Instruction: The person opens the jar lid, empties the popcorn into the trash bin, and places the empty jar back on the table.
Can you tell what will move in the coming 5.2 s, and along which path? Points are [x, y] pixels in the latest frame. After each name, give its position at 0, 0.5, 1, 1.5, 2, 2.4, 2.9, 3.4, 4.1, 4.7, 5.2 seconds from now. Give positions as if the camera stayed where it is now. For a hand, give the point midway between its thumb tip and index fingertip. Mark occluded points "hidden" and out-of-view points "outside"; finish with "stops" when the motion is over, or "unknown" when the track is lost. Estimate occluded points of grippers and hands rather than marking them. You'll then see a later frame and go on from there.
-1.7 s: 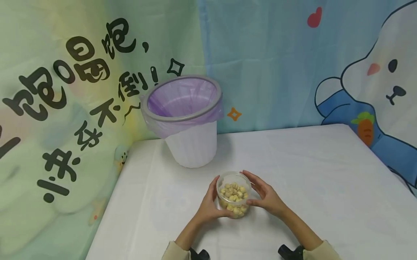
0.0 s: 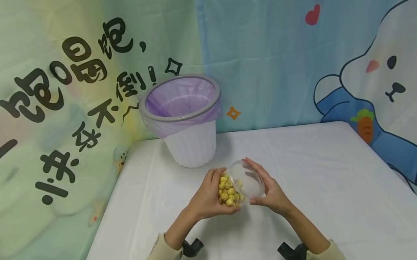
right hand: [257, 176] [256, 179] [255, 178] [256, 177] [258, 178] [262, 168] [253, 169] [258, 176] [251, 170] [255, 173] [248, 171]

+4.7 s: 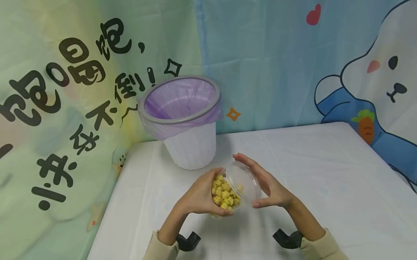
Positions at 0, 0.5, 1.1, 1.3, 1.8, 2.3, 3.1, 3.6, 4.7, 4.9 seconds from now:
clear round jar lid: [244, 181] [242, 177] [243, 182] [241, 178] [241, 177] [242, 180] [244, 183] [256, 177] [291, 178] [292, 181]
right hand: [256, 175] [249, 173] [254, 177] [253, 173] [247, 173] [250, 177] [253, 180] [264, 173] [296, 170] [295, 173]

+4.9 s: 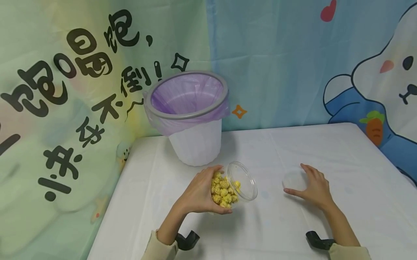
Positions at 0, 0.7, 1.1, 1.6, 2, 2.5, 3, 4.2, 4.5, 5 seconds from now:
clear plastic jar: [231, 187] [230, 188] [230, 188] [229, 188] [229, 190] [230, 192] [227, 193] [220, 182] [203, 149] [172, 84]
yellow popcorn: [223, 190] [223, 192] [223, 192] [222, 192] [222, 193] [223, 196] [220, 196] [212, 185] [195, 152] [164, 91]
left hand: [238, 183] [238, 184] [238, 185] [237, 185] [237, 186] [238, 188] [236, 189] [228, 178] [212, 149] [184, 92]
right hand: [301, 173] [299, 179] [299, 179] [302, 178] [303, 149] [270, 92] [237, 92] [235, 95] stops

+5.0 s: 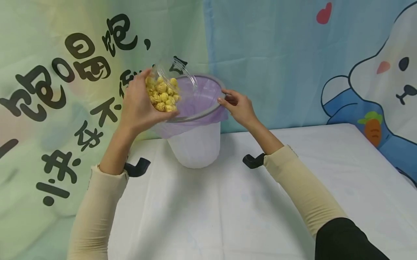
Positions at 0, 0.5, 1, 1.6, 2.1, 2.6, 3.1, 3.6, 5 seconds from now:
clear plastic jar: [169, 87] [167, 77] [172, 84] [171, 90] [169, 89] [169, 86] [168, 84] [169, 84] [168, 78]
yellow popcorn: [162, 94] [161, 80] [169, 87] [176, 97] [174, 96] [174, 94] [173, 92] [173, 91] hidden
left hand: [182, 95] [180, 83] [187, 90] [186, 93] [186, 93] [186, 90] [186, 89] [186, 83] [188, 81]

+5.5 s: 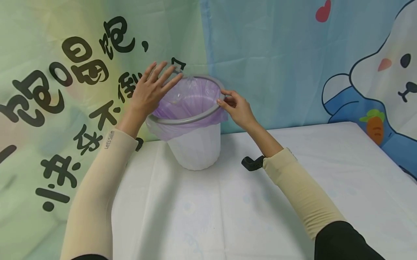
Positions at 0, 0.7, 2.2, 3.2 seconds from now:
clear plastic jar: [166, 84] [172, 72] [221, 176] hidden
left hand: [185, 83] [186, 80] [231, 175] unknown

